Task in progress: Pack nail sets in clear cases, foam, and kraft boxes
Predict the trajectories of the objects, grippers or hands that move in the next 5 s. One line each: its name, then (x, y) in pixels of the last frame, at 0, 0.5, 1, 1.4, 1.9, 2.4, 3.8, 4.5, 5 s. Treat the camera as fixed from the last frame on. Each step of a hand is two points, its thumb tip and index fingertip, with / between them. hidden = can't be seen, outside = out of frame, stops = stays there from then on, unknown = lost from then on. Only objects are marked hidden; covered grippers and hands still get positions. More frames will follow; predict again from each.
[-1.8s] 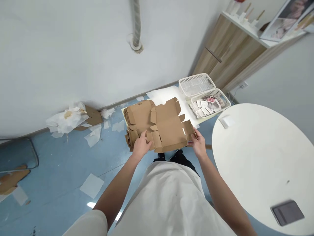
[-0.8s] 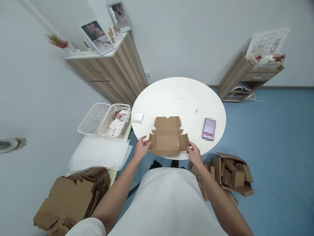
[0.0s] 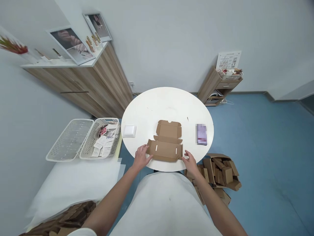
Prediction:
kraft cardboard mailer box: (167, 142) (166, 141) (168, 138) (168, 137) (163, 145) (161, 148) (158, 148) stops
left hand: (152, 155)/(150, 147) (159, 160)/(161, 154) (161, 155)/(163, 143) (162, 156)/(163, 136) (157, 166)/(161, 144) (150, 166)/(144, 146) (146, 155)/(147, 154) (148, 156)/(147, 150) (148, 166)/(149, 142)
right hand: (183, 157)/(185, 150) (183, 148)/(187, 142) (179, 131)/(179, 131) (179, 132)/(177, 132) (171, 153)/(177, 137) (170, 169)/(168, 147) (163, 171)/(164, 147) (164, 169)/(165, 146) (164, 167)/(163, 144)

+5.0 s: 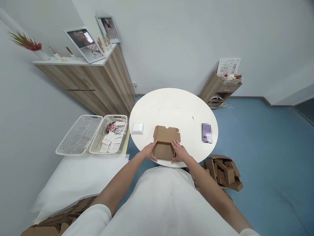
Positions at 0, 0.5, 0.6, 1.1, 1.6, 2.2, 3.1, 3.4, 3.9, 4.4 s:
kraft cardboard mailer box: (166, 144) (169, 141) (169, 141) (170, 142) (169, 142) (169, 142) (170, 142) (169, 141) (177, 132) (179, 127)
left hand: (157, 162)/(158, 140) (161, 159)/(160, 139) (161, 159)/(160, 139) (163, 161)/(161, 139) (163, 161)/(161, 140) (163, 162)/(161, 140) (166, 160)/(162, 140) (162, 152)/(156, 145) (171, 142)/(167, 136) (173, 138)/(170, 132)
right hand: (172, 163)/(171, 142) (181, 153)/(189, 143) (187, 152)/(193, 146) (185, 152)/(183, 147) (181, 149)/(180, 149) (179, 152)/(181, 156) (177, 151)/(180, 151) (180, 152)/(182, 149) (186, 144)/(184, 141) (187, 141)/(187, 138)

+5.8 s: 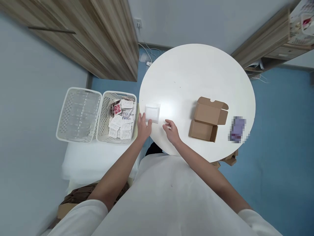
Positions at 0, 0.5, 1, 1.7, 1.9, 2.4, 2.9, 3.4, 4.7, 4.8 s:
white foam-wrapped nail case: (152, 113) (153, 113) (160, 124) (193, 136) (202, 137) (204, 129) (202, 130) (202, 131) (207, 134) (207, 134)
left hand: (151, 120)/(145, 113) (149, 118)/(148, 112) (155, 126)/(154, 122) (188, 141)/(183, 131) (199, 140)/(192, 130) (199, 132)/(198, 125) (197, 135)/(199, 128) (197, 136)/(196, 135) (198, 114)/(197, 115) (198, 114)/(198, 114)
right hand: (165, 125)/(165, 121) (156, 119)/(159, 117) (164, 128)/(167, 128) (203, 145)/(204, 140) (210, 144)/(211, 139) (209, 136)/(209, 132) (207, 138)/(205, 131) (204, 139)/(203, 132) (239, 120)/(219, 119) (240, 120)/(219, 118)

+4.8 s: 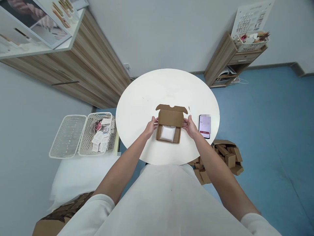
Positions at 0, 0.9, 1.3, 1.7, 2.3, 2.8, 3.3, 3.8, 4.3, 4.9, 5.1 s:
kraft cardboard mailer box: (170, 123) (170, 132) (170, 134) (170, 134) (170, 136) (162, 142) (156, 143) stops
left hand: (153, 117)/(160, 118) (156, 125)/(162, 126) (163, 138)/(163, 135) (166, 144)/(163, 137) (164, 154)/(159, 137) (153, 154)/(152, 140) (147, 143)/(148, 136) (147, 142)/(148, 134) (145, 144)/(147, 137) (144, 141)/(146, 137) (144, 141)/(147, 137)
right hand: (191, 115)/(179, 118) (193, 125)/(181, 126) (183, 137)/(179, 134) (179, 142)/(178, 138) (179, 149)/(183, 135) (172, 157)/(176, 141) (168, 143)/(168, 146) (168, 138)/(171, 146) (167, 139)/(168, 145) (166, 143)/(167, 140) (166, 144)/(166, 140)

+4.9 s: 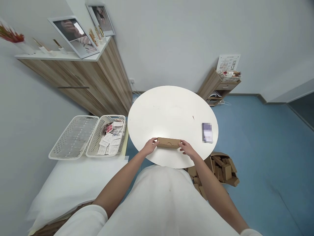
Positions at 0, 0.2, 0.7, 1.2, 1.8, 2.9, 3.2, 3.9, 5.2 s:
kraft cardboard mailer box: (168, 143) (169, 143) (168, 144) (171, 146) (172, 147) (230, 161) (253, 176) hidden hidden
left hand: (159, 141)/(158, 139) (159, 141)/(159, 139) (165, 145)/(159, 139) (164, 151)/(161, 144) (165, 151)/(160, 143) (224, 159)/(220, 152) (246, 172)/(243, 163) (228, 159)/(223, 154) (120, 171)/(118, 166)
right hand: (179, 143)/(178, 141) (179, 143)/(178, 141) (176, 147)/(178, 142) (177, 156)/(182, 147) (182, 152)/(184, 147) (239, 170)/(240, 167) (260, 187)/(263, 186) (248, 175)/(249, 173) (133, 159)/(133, 156)

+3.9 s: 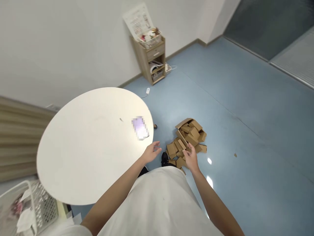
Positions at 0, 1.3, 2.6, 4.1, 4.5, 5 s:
white card of dark press-on nails: hidden hidden (6, 232) outside outside (85, 182)
left hand: (161, 149)/(160, 142) outside (7, 235)/(2, 230) outside outside/(33, 230) (81, 193)/(85, 190)
right hand: (184, 150)/(189, 143) outside (11, 231)/(4, 230) outside outside/(37, 219) (87, 178)/(90, 170)

